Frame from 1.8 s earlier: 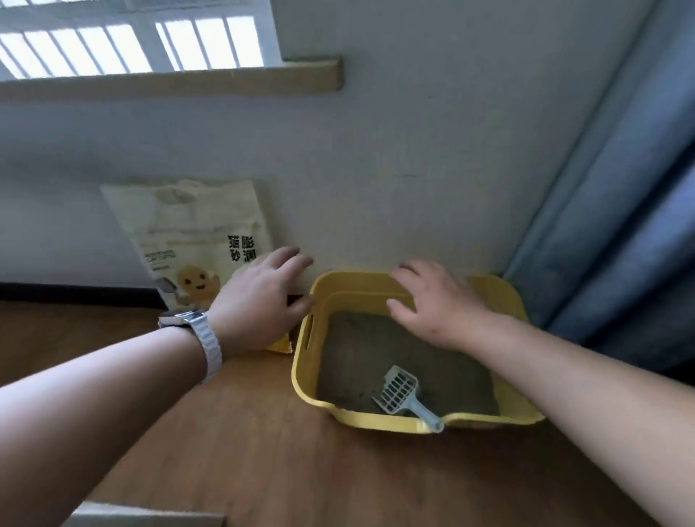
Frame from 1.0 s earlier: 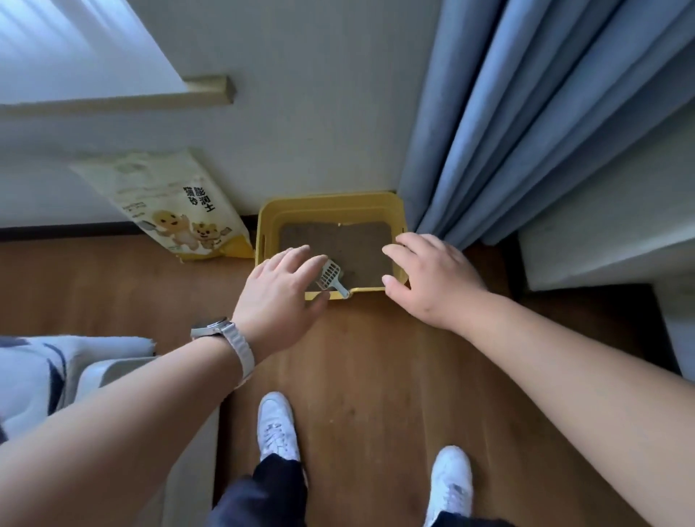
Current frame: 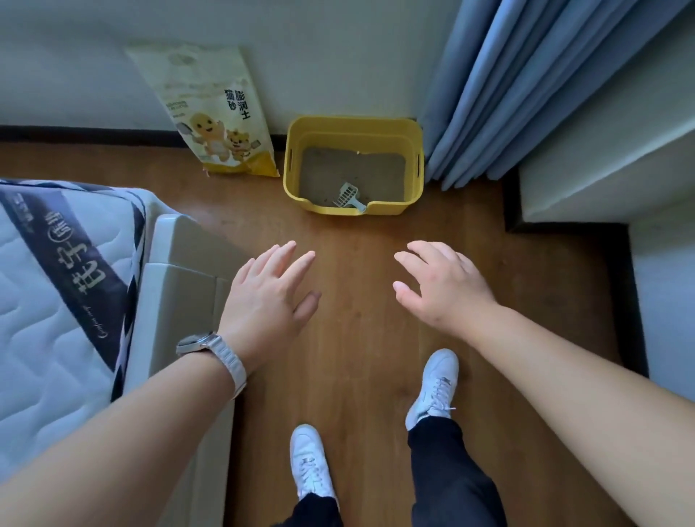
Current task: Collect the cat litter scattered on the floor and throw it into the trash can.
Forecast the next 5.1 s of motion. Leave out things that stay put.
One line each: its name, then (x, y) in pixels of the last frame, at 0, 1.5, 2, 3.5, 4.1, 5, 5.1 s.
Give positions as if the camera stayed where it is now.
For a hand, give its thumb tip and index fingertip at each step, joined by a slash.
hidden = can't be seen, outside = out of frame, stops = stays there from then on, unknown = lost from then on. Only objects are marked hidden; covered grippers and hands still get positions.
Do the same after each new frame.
left hand: (315, 291)/(307, 258) (345, 295)/(337, 278) (349, 283)/(336, 261) (357, 300)/(346, 277) (367, 290)/(363, 269) (355, 295)/(349, 273) (356, 301)/(350, 279)
right hand: (399, 283)/(401, 254) (369, 291)/(371, 273) (377, 293)/(387, 271) (376, 305)/(385, 283) (369, 318)/(371, 297) (371, 295)/(376, 273) (367, 297)/(370, 275)

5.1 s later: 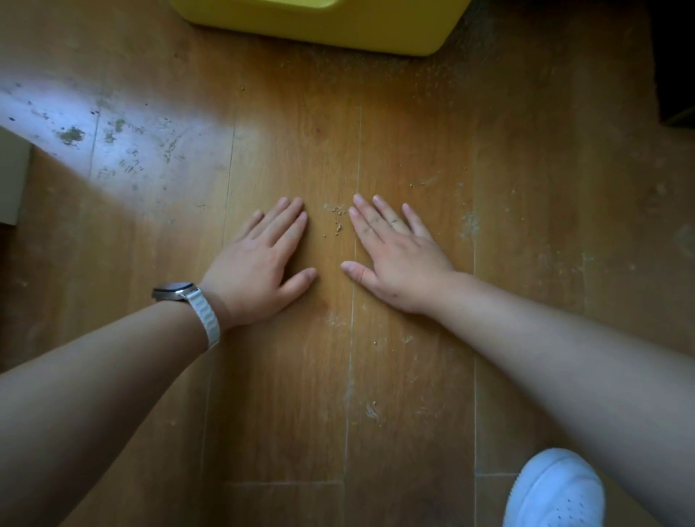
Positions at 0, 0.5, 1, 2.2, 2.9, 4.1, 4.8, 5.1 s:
left hand: (314, 270)/(301, 211) (301, 243)/(309, 187) (303, 242)/(344, 194) (325, 281)/(326, 224) (295, 262)/(292, 219) (233, 189)/(284, 187) (248, 197)/(302, 205) (228, 204)/(281, 207)
right hand: (345, 258)/(355, 203) (356, 289)/(350, 233) (329, 297)/(323, 238) (329, 267)/(337, 215) (341, 231)/(349, 210) (324, 206)/(329, 205) (284, 255)/(292, 256) (341, 217)/(344, 211)

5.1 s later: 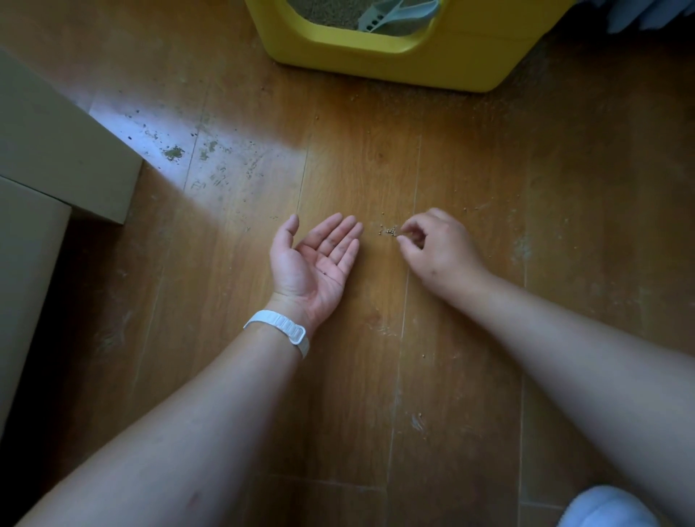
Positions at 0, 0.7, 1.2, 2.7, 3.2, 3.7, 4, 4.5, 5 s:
small gray cat litter granules: (388, 231) (382, 230) hidden (317, 267) (326, 273) (318, 266) (318, 264) (330, 261) (343, 266)
left hand: (303, 217)/(346, 223) (299, 211)/(344, 217) (312, 224)/(352, 231) (303, 223)/(346, 227) (312, 226)/(357, 234) (300, 224)/(346, 229) (301, 222)/(345, 227) (312, 217)/(357, 222) (324, 224)/(369, 231)
right hand: (399, 234)/(401, 230) (390, 227)/(391, 230) (358, 255)/(358, 260) (396, 221)/(399, 224) (341, 264)/(342, 263) (403, 233)/(406, 226) (396, 230)/(400, 227) (400, 225)/(402, 228) (359, 262)/(360, 263)

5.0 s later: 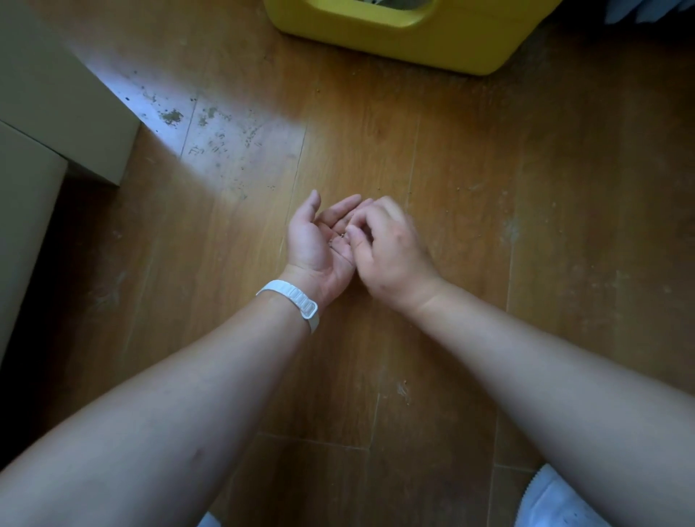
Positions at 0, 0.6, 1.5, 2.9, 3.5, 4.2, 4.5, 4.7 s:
small gray cat litter granules: (338, 236) (320, 237) (326, 242) (309, 237) (320, 242) stops
left hand: (322, 193)/(364, 203) (303, 196)/(347, 202) (311, 198)/(355, 207) (293, 194)/(339, 201) (301, 197)/(348, 207) stops
right hand: (354, 230)/(355, 232) (394, 207)/(397, 199) (388, 193)/(387, 196) (372, 191)/(370, 194) (337, 239)/(335, 240) (373, 201)/(373, 199) stops

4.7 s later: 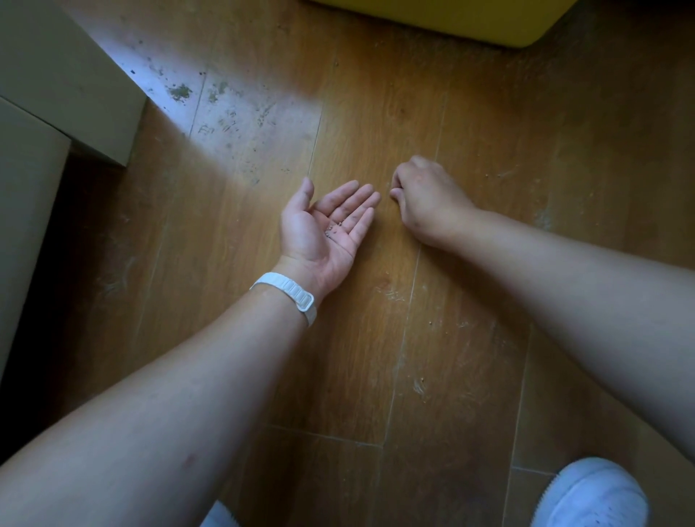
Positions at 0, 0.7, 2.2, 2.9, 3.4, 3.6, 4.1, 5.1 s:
small gray cat litter granules: (331, 229) (329, 231) (343, 224) (340, 230) (338, 234) (344, 237) (327, 240) (338, 233)
left hand: (315, 180)/(365, 190) (313, 185)/(363, 193) (316, 174)/(377, 186) (310, 177)/(372, 193) (309, 180)/(371, 197) (317, 181)/(380, 200) (298, 184)/(364, 199) (310, 180)/(373, 196)
right hand: (393, 183)/(394, 185) (377, 198)/(377, 198) (396, 195)/(397, 198) (420, 187)/(420, 189) (403, 194)/(402, 198) (362, 235)/(362, 237) (427, 188)/(426, 191) (419, 184)/(419, 186)

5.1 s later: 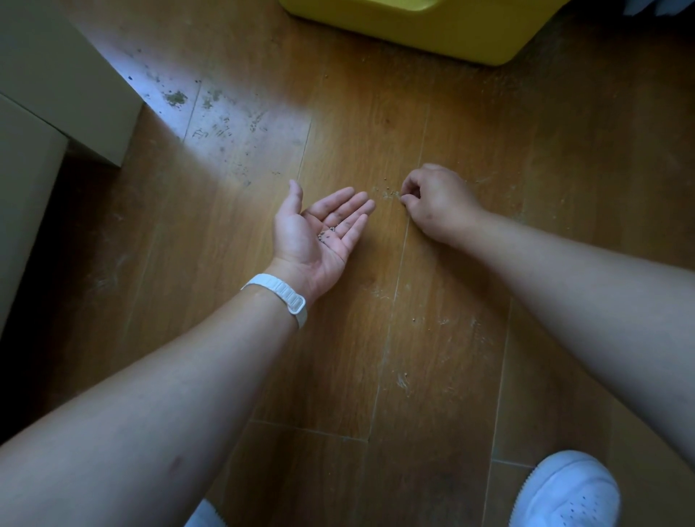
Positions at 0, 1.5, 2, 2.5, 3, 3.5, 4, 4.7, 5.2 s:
small gray cat litter granules: (326, 233) (315, 233) (323, 233) (331, 196) (400, 80) hidden hidden hidden hidden
left hand: (299, 182)/(359, 198) (289, 184)/(347, 198) (292, 188)/(352, 192) (305, 151)/(361, 141) outside unknown
right hand: (403, 189)/(403, 191) (388, 180)/(390, 181) (339, 209)/(338, 212) (420, 128)/(408, 123) outside unknown

